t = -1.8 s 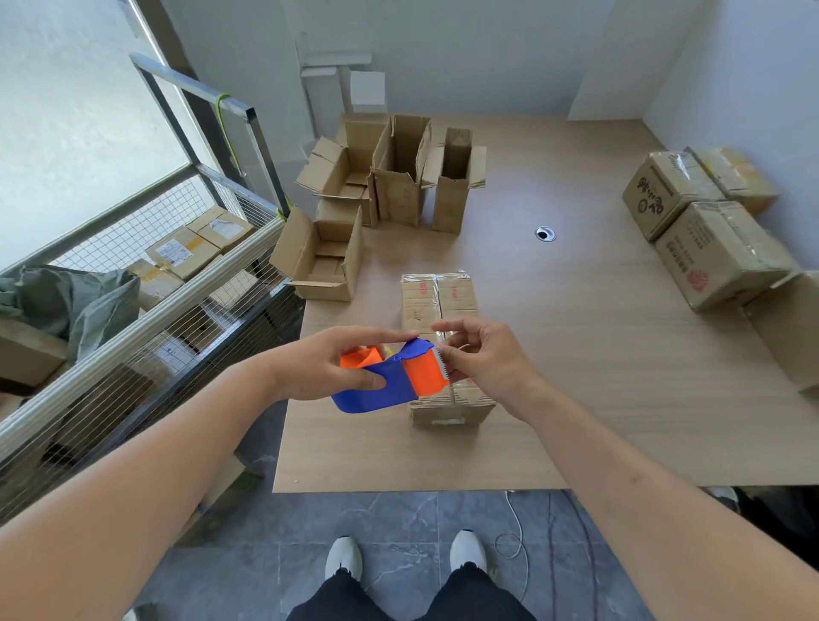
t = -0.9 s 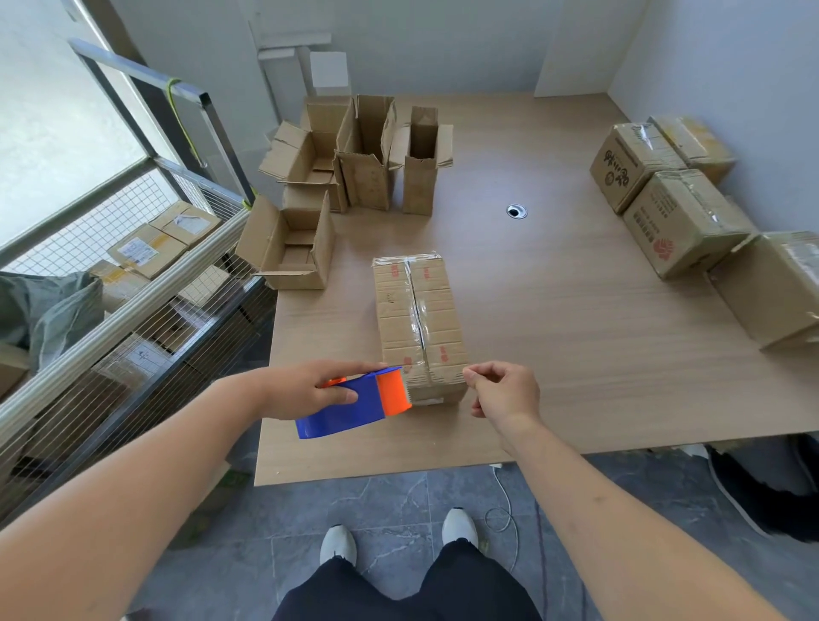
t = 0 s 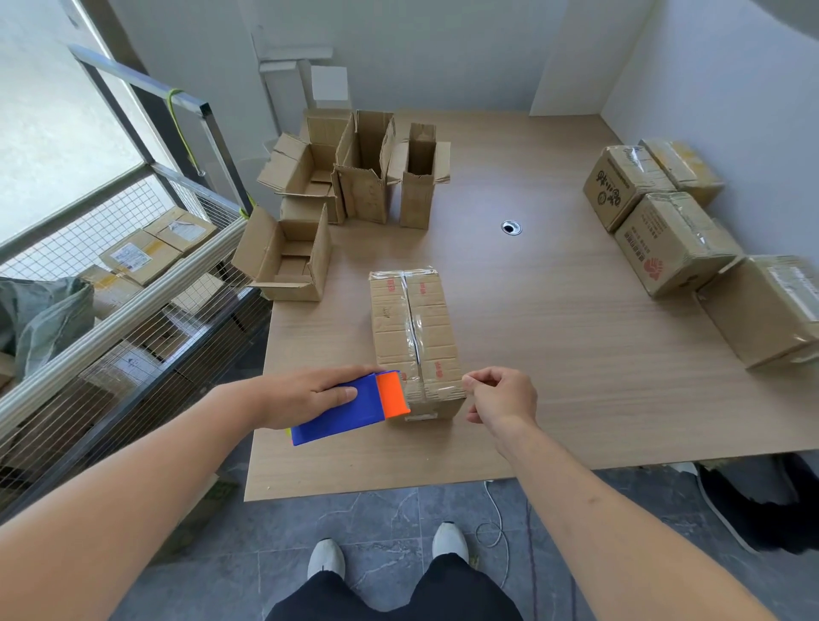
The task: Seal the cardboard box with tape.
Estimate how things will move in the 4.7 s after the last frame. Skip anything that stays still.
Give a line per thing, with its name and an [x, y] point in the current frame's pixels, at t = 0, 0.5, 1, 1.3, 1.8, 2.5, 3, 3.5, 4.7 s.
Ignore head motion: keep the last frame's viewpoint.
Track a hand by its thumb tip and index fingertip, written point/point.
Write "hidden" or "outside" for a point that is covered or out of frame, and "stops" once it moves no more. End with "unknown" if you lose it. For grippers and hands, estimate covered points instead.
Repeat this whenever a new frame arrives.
blue and orange tape dispenser: [348, 406] [337, 410] [331, 410] [334, 408] [335, 409] [324, 424] [321, 420] [320, 423] [323, 416]
left hand: [356, 388]/[383, 372] [346, 396]/[376, 375] [336, 398]/[368, 380] [342, 391]/[373, 374] [339, 391]/[370, 374] [322, 411]/[352, 388] [324, 399]/[347, 380] [323, 403]/[336, 381] [395, 415]/[400, 385]
right hand: [470, 382]/[467, 385] [483, 388]/[484, 389] [469, 396]/[470, 395] [466, 392]/[469, 363] [402, 397]/[402, 358] [403, 400]/[400, 359] [380, 405]/[396, 367] [379, 401]/[400, 372] [441, 412]/[428, 373]

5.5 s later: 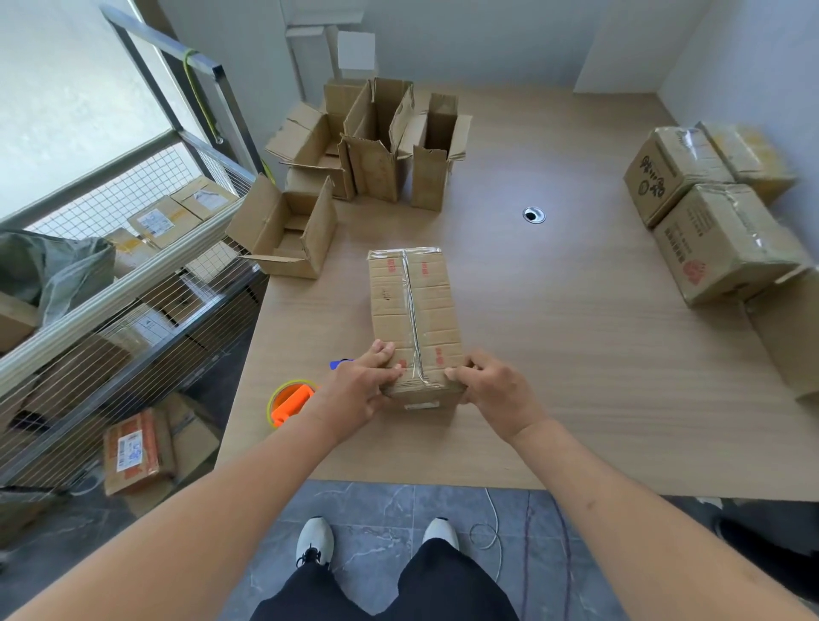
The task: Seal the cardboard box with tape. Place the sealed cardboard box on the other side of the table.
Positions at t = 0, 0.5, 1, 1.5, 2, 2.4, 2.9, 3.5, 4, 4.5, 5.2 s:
long cardboard box with red marks: [416, 325] [422, 324] [462, 334] [460, 331] [449, 316] [433, 305] [431, 303] [427, 301] [431, 297] [440, 290] [534, 228]
left hand: [380, 399]/[397, 365] [376, 394]/[412, 362] [414, 358]/[432, 328] [430, 391]/[424, 344] [447, 400]/[427, 355] [417, 382]/[426, 354] [413, 384]/[429, 353] [388, 359]/[411, 305] [366, 338]/[373, 298] [370, 299]/[377, 252] [412, 221]/[435, 145]
right hand: [445, 387]/[449, 384] [429, 407]/[452, 368] [509, 402]/[497, 343] [495, 344]/[499, 297] [458, 403]/[463, 362] [489, 372]/[479, 347] [459, 386]/[467, 337] [400, 371]/[455, 308] [387, 357]/[436, 302] [409, 335]/[436, 278] [450, 290]/[525, 200]

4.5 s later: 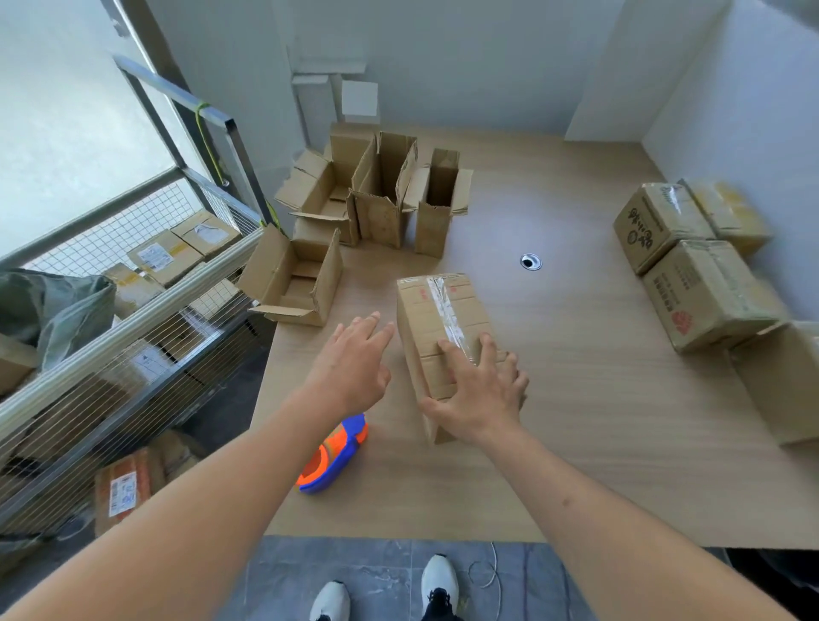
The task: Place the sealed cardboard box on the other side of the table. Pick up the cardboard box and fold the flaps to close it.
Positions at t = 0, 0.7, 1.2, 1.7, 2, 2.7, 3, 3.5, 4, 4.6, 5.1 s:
long cardboard box with red marks: [449, 351] [551, 305] [701, 338] [787, 418] [764, 413] [713, 399] [712, 396] [705, 385] stops
left hand: [384, 363]/[390, 316] [437, 316]/[458, 247] [665, 358]/[686, 283] outside [798, 405]/[787, 362] [752, 404]/[747, 374] [763, 414]/[759, 386] outside/[804, 348] outside [555, 314]/[505, 234] [279, 306]/[259, 263]
right hand: [422, 400]/[447, 341] [474, 389]/[542, 307] [730, 462]/[818, 366] outside outside [777, 453]/[801, 401] [793, 435]/[802, 398] outside outside [645, 278]/[625, 246] [344, 291]/[356, 268]

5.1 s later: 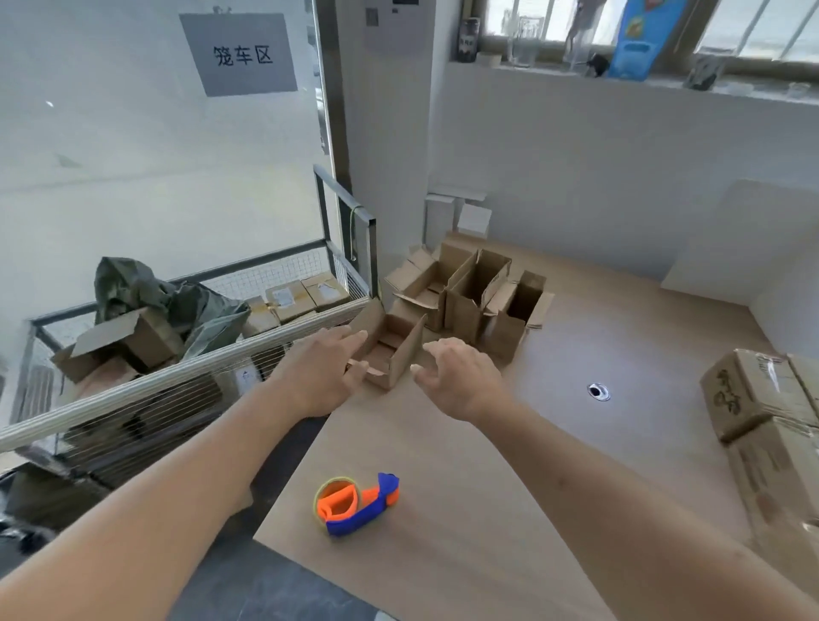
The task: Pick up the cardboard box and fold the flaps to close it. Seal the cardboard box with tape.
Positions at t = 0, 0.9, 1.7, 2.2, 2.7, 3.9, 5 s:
blue and orange tape dispenser: [356, 503] [356, 503] [356, 503] [356, 503] [356, 503] [357, 506] [433, 459]
small cardboard box with yellow sticker: [385, 344] [388, 343] [408, 414] [460, 438] [474, 436] [466, 441] [461, 463]
left hand: [366, 361]/[363, 328] [357, 345]/[364, 334] [372, 395]/[399, 361] [427, 448]/[418, 397] [439, 459]/[449, 401] [397, 469]/[375, 448] [414, 466]/[466, 442]
right hand: [414, 363]/[428, 350] [381, 355]/[393, 354] [454, 424]/[444, 402] [513, 469]/[522, 425] [501, 449]/[531, 407] [477, 454]/[477, 429] [473, 486]/[469, 461]

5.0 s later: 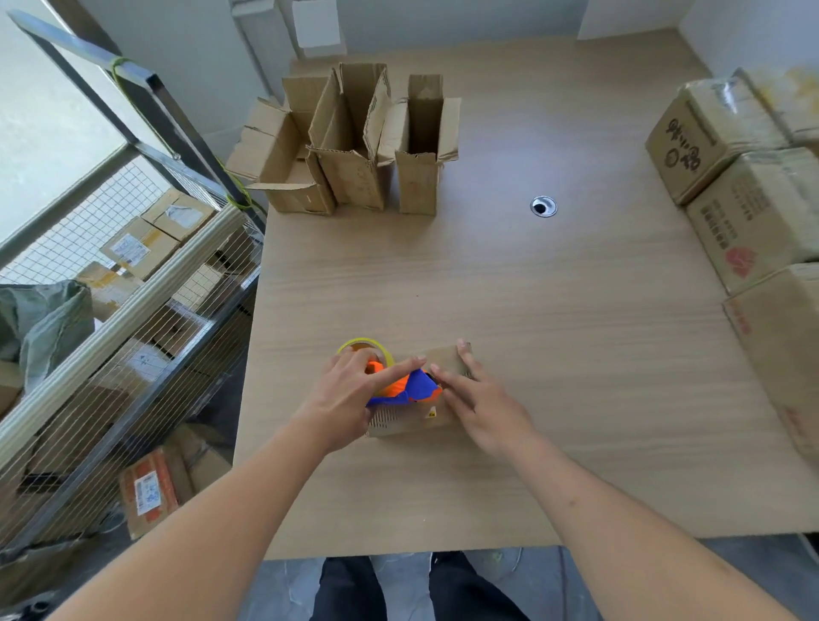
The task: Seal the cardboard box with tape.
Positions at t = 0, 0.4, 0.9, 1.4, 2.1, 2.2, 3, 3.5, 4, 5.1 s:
blue and orange tape dispenser: [388, 380] [387, 380] [387, 382] [390, 382] [387, 390] [388, 391] [391, 392] [392, 392] [393, 393] [318, 406]
small cardboard box with yellow sticker: [420, 392] [439, 385] [439, 385] [439, 385] [439, 385] [439, 385] [439, 385] [439, 385] [432, 382] [402, 386]
left hand: [368, 404]/[417, 353] [365, 405]/[423, 354] [367, 407]/[422, 362] [375, 408]/[425, 361] [383, 423]/[414, 361] [381, 423]/[412, 361] [386, 416]/[417, 362] [385, 415]/[418, 361] [387, 417]/[421, 362] [305, 405]/[334, 376]
right hand: [444, 392]/[430, 366] [451, 361]/[440, 360] [440, 387]/[428, 376] [432, 368]/[428, 369] [436, 373]/[434, 376] [441, 376]/[438, 377] [498, 373]/[495, 379] [479, 373]/[477, 374] [470, 371]/[482, 372] [474, 373]/[482, 365]

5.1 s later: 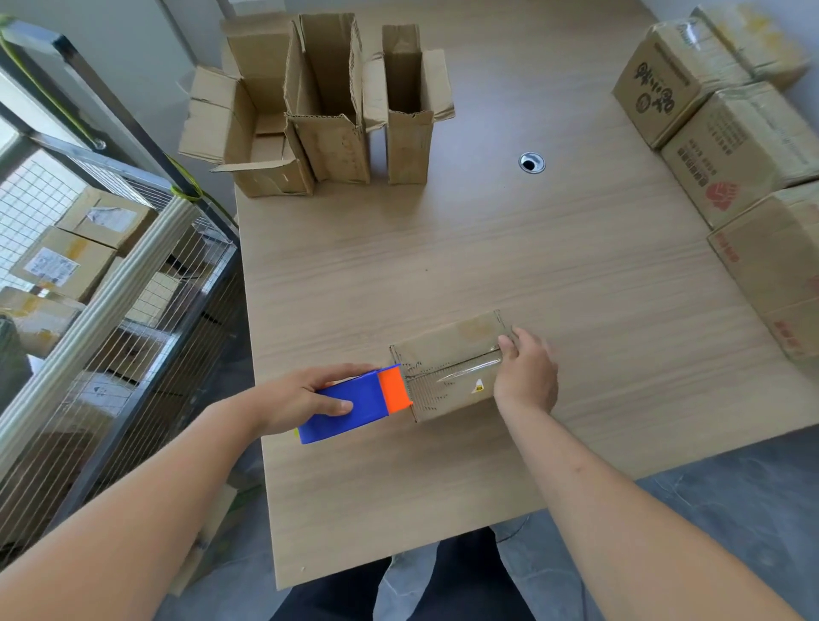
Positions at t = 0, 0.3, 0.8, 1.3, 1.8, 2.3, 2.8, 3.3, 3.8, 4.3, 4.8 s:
blue and orange tape dispenser: [354, 403] [360, 407] [338, 415] [350, 412] [340, 405] [368, 400] [432, 427] [458, 447] [400, 480] [391, 467] [389, 462]
left hand: [348, 405]/[375, 368] [356, 408]/[381, 370] [331, 419]/[356, 381] [350, 405]/[374, 376] [340, 401]/[362, 365] [350, 431]/[381, 363] [414, 458]/[448, 391] [444, 448]/[469, 394] [389, 469]/[417, 425] [382, 452]/[413, 416] [385, 446]/[418, 413]
right hand: [511, 339]/[514, 330] [427, 361]/[476, 323] [425, 361]/[471, 320] [407, 378]/[473, 320] [405, 389]/[470, 317] [457, 419]/[414, 358] [464, 394]/[458, 394] [486, 385]/[484, 391] [513, 382]/[513, 385] [503, 396]/[502, 387] [494, 386]/[500, 364]

